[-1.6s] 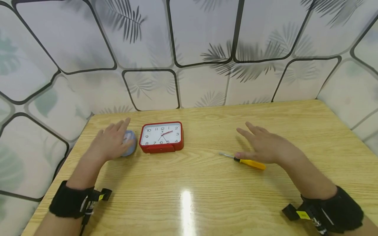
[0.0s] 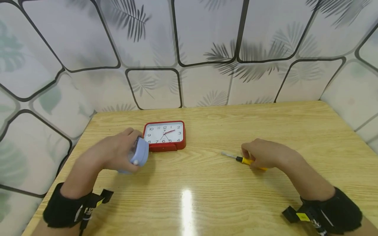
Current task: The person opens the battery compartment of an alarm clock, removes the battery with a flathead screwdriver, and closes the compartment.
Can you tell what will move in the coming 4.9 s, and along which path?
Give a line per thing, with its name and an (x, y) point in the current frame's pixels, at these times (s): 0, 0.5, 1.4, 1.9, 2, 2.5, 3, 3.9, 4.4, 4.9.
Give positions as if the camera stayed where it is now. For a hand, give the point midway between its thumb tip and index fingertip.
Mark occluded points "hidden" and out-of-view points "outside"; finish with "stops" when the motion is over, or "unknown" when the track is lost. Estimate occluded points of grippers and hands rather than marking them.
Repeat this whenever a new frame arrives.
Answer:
light blue alarm clock: (136, 155) (152, 154) (179, 157) (190, 164) (192, 165) (197, 165) (199, 161) (201, 179) stops
light blue battery cover: hidden hidden (186, 165) (195, 173) (196, 176) (199, 176) (200, 171) (202, 185) stops
left hand: (142, 151) (158, 150) (179, 154) (187, 161) (188, 163) (190, 162) (191, 161) (193, 178) stops
right hand: (249, 164) (247, 164) (222, 158) (207, 171) (205, 174) (209, 171) (210, 167) (206, 182) (208, 188) (207, 188)

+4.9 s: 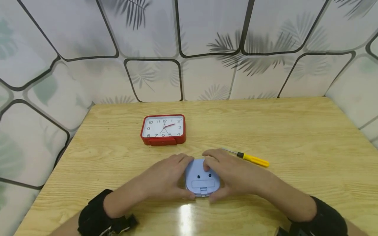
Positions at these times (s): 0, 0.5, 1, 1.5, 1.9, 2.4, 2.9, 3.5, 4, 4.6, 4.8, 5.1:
light blue battery cover: (203, 184) (199, 184) (198, 185) (198, 184) (198, 183) (198, 182) hidden hidden hidden (241, 146) stops
right hand: (207, 185) (203, 189) (203, 190) (203, 188) (202, 185) (203, 184) (215, 165) (237, 143) (247, 144) (243, 150) (244, 158) (247, 160)

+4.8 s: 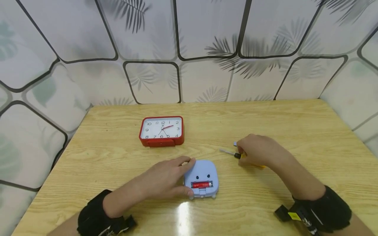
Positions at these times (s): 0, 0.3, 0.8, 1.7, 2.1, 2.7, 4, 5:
yellow-handled flathead screwdriver: (243, 157) (243, 158) (232, 144) (224, 153) (223, 152) (223, 157) (233, 161) (230, 159)
red AA battery: (202, 185) (202, 185) (199, 177) stops
right hand: (241, 159) (244, 160) (230, 147) (221, 155) (219, 151) (217, 155) (231, 167) (226, 165)

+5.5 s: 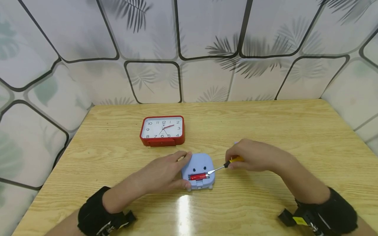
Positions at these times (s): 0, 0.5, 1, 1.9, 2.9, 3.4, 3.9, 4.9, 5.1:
yellow-handled flathead screwdriver: (233, 161) (232, 161) (222, 155) (229, 159) (232, 159) (232, 159) (233, 157) stops
right hand: (228, 168) (226, 164) (218, 152) (226, 162) (234, 166) (235, 166) (233, 163) (234, 155) (236, 158)

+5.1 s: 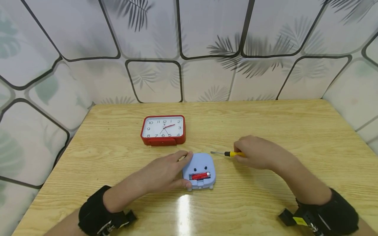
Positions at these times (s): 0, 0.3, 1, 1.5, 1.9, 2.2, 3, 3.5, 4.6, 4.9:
yellow-handled flathead screwdriver: (234, 154) (235, 159) stops
red AA battery: (201, 176) (201, 176) (201, 176) (201, 176) (201, 176) (201, 176) (207, 172) (221, 149) (233, 144) (233, 144)
right hand: (237, 158) (238, 162) (234, 164) (215, 166) (209, 176) (208, 177) (214, 173) (223, 149) (233, 144) (238, 139)

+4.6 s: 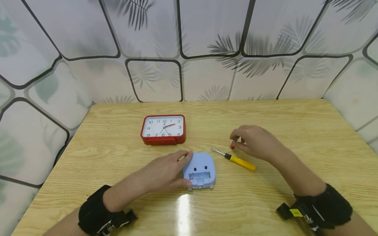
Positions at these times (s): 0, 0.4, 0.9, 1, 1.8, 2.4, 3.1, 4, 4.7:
light blue battery cover: (243, 144) (243, 144) (240, 144) (240, 144) (239, 155) (221, 161) (195, 175) (194, 175) (197, 176)
right hand: (233, 144) (238, 139) (246, 149) (246, 149) (247, 158) (222, 165) (205, 177) (203, 176) (204, 182)

